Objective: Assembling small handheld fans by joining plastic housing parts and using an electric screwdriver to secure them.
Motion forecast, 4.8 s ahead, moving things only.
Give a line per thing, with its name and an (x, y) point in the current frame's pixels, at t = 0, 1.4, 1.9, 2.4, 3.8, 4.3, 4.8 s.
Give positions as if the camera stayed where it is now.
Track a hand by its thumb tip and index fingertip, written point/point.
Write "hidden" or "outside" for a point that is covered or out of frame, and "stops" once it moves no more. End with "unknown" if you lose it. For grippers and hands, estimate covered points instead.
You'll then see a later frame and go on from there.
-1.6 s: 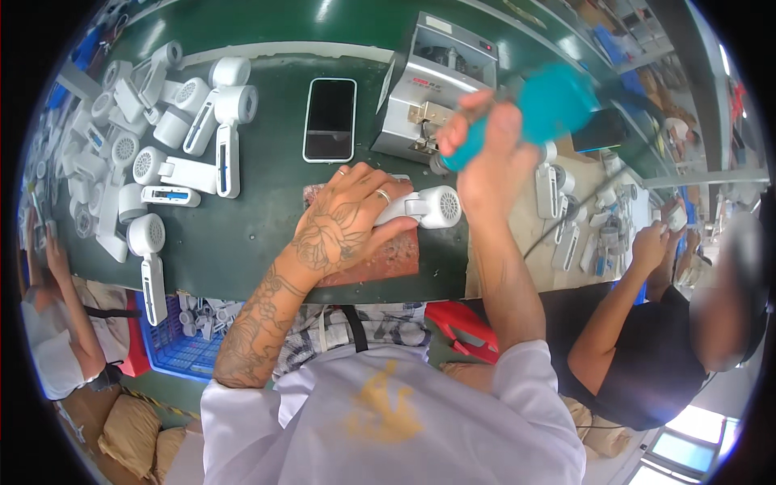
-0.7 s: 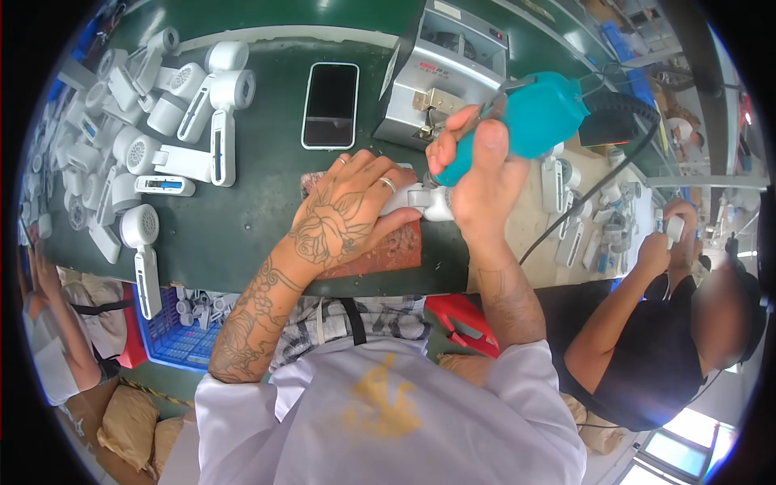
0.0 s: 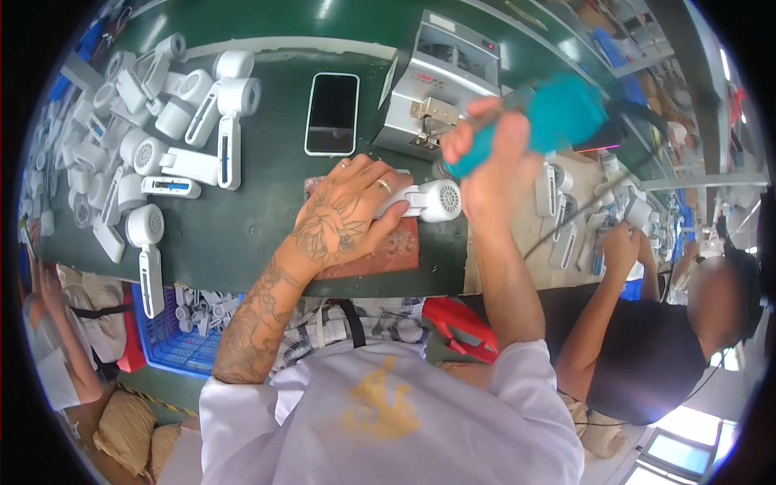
teal electric screwdriver: (533, 124) (554, 299) (550, 300) (548, 318) (515, 86) (513, 132) (508, 133)
white handheld fan: (415, 201) (101, 145) hidden hidden hidden hidden hidden
white handheld fan: hidden (531, 135) (531, 135) (520, 120) (419, 200) stops
left hand: (396, 207)/(407, 181) (107, 180)/(97, 150) (402, 82)/(400, 42) (519, 141)/(512, 118) (411, 217)/(414, 182) (410, 220)/(415, 180) (411, 216)/(407, 186)
right hand: (517, 106)/(471, 110) (576, 319)/(526, 275) (541, 323)/(500, 273) (538, 341)/(507, 289) (496, 76)/(467, 78) (489, 127)/(457, 121) (485, 136)/(450, 137)

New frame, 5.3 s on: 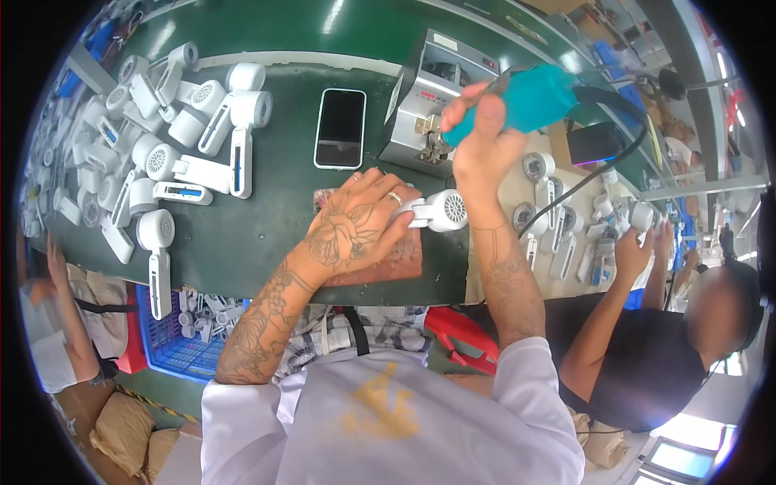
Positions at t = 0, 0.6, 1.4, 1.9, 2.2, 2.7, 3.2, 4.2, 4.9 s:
teal electric screwdriver: (515, 104) (524, 175) (512, 199) (531, 318) (533, 296) (553, 326) (560, 302) (513, 192) (514, 192)
white handheld fan: (423, 212) (420, 210) (426, 217) (80, 202) hidden hidden hidden hidden hidden
white handheld fan: hidden hidden hidden (501, 167) (501, 167) (501, 139) (468, 214) (407, 227) (409, 227)
left hand: (405, 215)/(413, 193) (409, 218)/(412, 196) (409, 231)/(404, 216) (87, 222)/(79, 210) (82, 176)/(81, 157) (512, 177)/(498, 158) (433, 229)/(439, 210) (407, 240)/(407, 209) (408, 240)/(397, 226)
right hand: (495, 98)/(466, 92) (518, 184)/(466, 156) (487, 197)/(474, 182) (557, 327)/(511, 280) (523, 323)/(473, 275) (534, 349)/(497, 302) (540, 327)/(503, 276) (524, 218)/(459, 157) (511, 221)/(451, 154)

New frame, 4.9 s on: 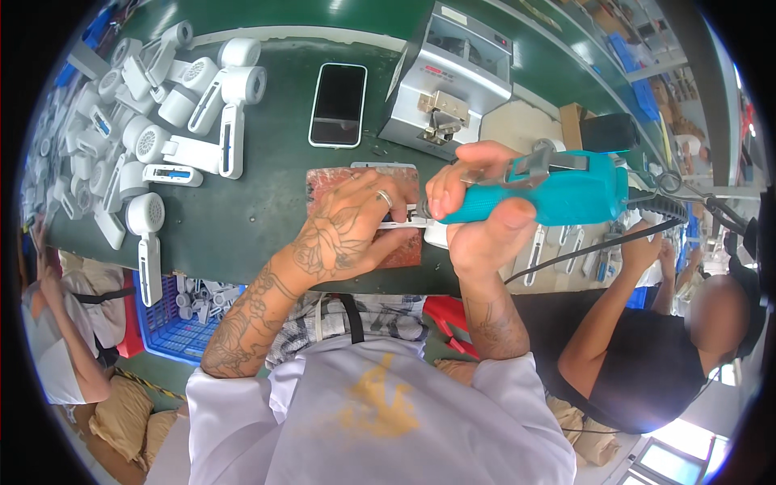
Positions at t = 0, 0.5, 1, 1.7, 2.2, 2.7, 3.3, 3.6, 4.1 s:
teal electric screwdriver: (536, 194) (541, 198) (542, 195) (500, 151) stops
white handheld fan: (410, 219) (413, 220) (376, 217) (378, 242) (365, 250) (368, 242) (373, 247) (374, 249) (378, 269)
white fan handle cover: hidden hidden (371, 259) (406, 275) (426, 312) (409, 304) (433, 285) (432, 295) (436, 241)
left hand: (408, 231)/(397, 216) (410, 231)/(408, 203) (362, 230)/(367, 218) (363, 240)/(399, 227) (364, 239)/(407, 231) (361, 239)/(407, 230) (372, 242)/(409, 232) (372, 241)/(408, 234) (387, 297)/(411, 268)
right hand: (527, 223)/(460, 141) (531, 222)/(464, 145) (546, 187)/(525, 162) (392, 283)/(417, 235) (387, 306)/(399, 267) (390, 287)/(393, 267) (412, 270)/(414, 257) (415, 282)/(410, 263) (389, 250)/(390, 191)

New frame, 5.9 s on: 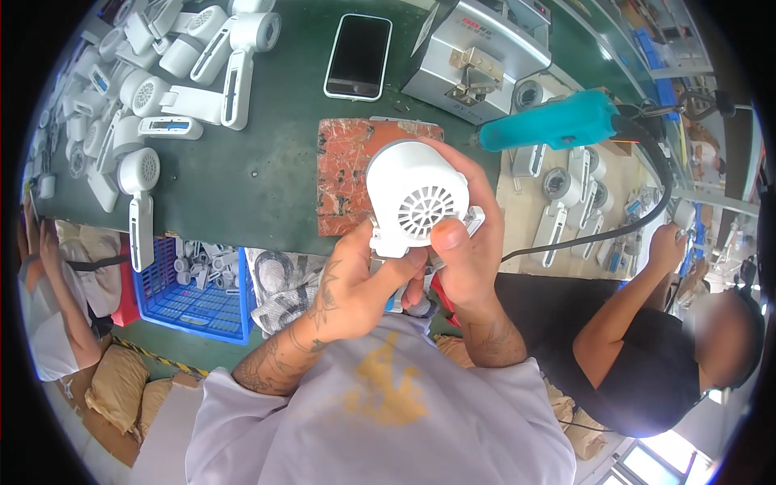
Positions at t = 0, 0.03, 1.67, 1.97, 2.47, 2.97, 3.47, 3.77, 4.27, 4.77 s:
teal electric screwdriver: (552, 124) (552, 124) (552, 124) (552, 124) (552, 124) (552, 124) (552, 124) (552, 124) (538, 114) (585, 196)
white handheld fan: (410, 218) (410, 218) (356, 206) (372, 204) (384, 204) (377, 209) (333, 208) (333, 197) (380, 161) (437, 177)
white fan handle cover: (474, 221) (474, 220) (424, 259) (455, 241) (408, 235) (399, 234) (374, 258) (361, 244) (363, 192) (421, 190)
left hand: (418, 255)/(425, 234) (417, 256)/(424, 234) (353, 229)/(376, 198) (361, 204)/(402, 192) (356, 199)/(416, 188) (410, 235)/(419, 198) (341, 229)/(367, 183) (318, 208)/(350, 168) (379, 190)/(370, 147) (418, 198)/(427, 168)
right hand: (432, 227)/(427, 145) (432, 226)/(427, 146) (386, 259)/(393, 214) (445, 266)/(444, 206) (391, 241)/(417, 190) (385, 248)/(417, 203) (376, 294)/(395, 267) (370, 280)/(389, 270) (493, 132)/(550, 111) (585, 198)/(548, 169)

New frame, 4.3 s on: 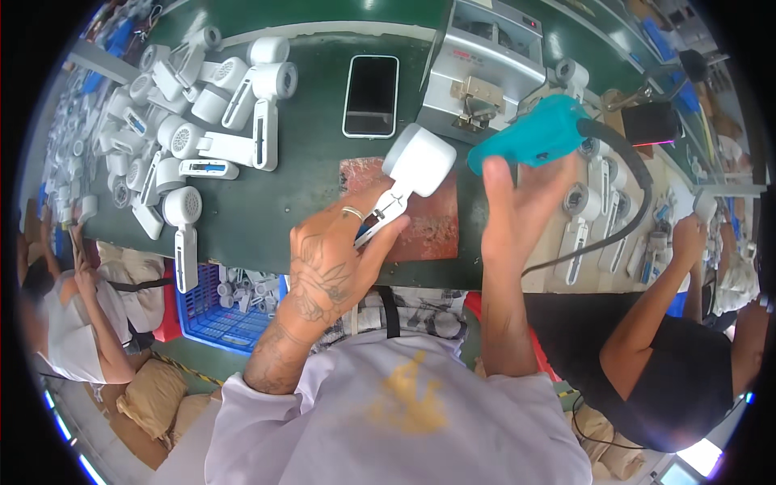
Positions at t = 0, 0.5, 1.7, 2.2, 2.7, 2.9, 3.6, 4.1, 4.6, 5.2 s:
teal electric screwdriver: (530, 136) (589, 210) (574, 173) (581, 170) (578, 66) (563, 64) (553, 113) (548, 108) (567, 62) (571, 151)
white handheld fan: (395, 194) (452, 205) (452, 207) (453, 203) (461, 189) stops
white fan handle cover: (382, 223) (438, 218) (443, 215) (446, 211) (435, 190) stops
left hand: (397, 220)/(385, 182) (436, 225)/(442, 197) (455, 221)/(440, 204) (458, 219)/(455, 193) (446, 205)/(450, 166) (452, 205)/(451, 170) (451, 204)/(447, 170) (450, 206)/(446, 174) (441, 193)/(455, 168) (444, 195)/(448, 169)
right hand: (495, 158)/(552, 128) (593, 213)/(558, 186) (616, 214)/(508, 135) (596, 208)/(504, 137) (563, 44)/(523, 45) (551, 52)/(510, 54) (558, 116)/(504, 106) (542, 109)/(494, 108) (547, 40)/(512, 52) (568, 157)/(502, 133)

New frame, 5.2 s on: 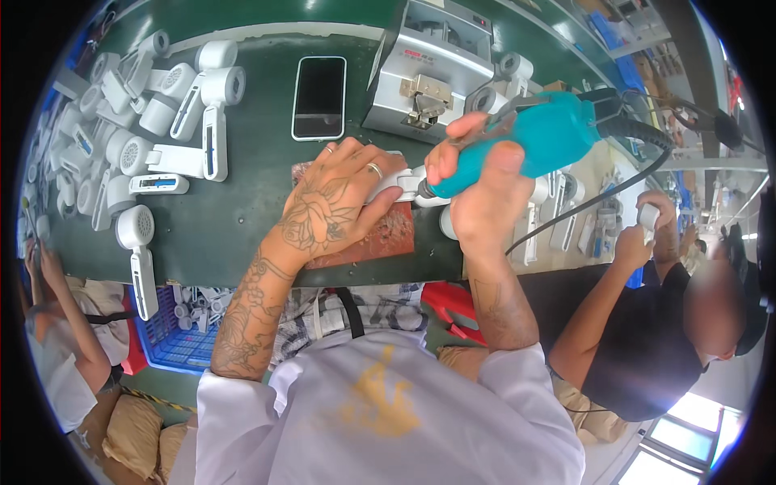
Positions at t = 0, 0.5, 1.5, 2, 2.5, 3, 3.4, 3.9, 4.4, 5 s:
teal electric screwdriver: (521, 144) (462, 118) (515, 280) (572, 303) (466, 202) (449, 110) stops
white handheld fan: (407, 183) (385, 191) hidden hidden hidden hidden hidden hidden hidden hidden
white handheld fan: (449, 223) (449, 223) (449, 223) (449, 223) (449, 223) (449, 223) (432, 209) (427, 205) (461, 223) (325, 221)
left hand: (394, 193)/(397, 168) (381, 195)/(391, 166) (144, 169)/(133, 136) (450, 322)/(451, 303) (413, 306)/(411, 294) (434, 341)/(441, 320) (499, 357)/(556, 280) (674, 400)/(697, 268) (452, 323)/(469, 302) (333, 276)/(360, 239)
right hand: (520, 151)/(451, 130) (441, 134)/(427, 137) (501, 310)/(451, 249) (529, 301)/(543, 269) (454, 239)/(463, 200) (517, 304)/(513, 293) (454, 257)/(475, 245) (449, 246)/(464, 237) (491, 252)/(492, 253) (357, 305)/(376, 288)

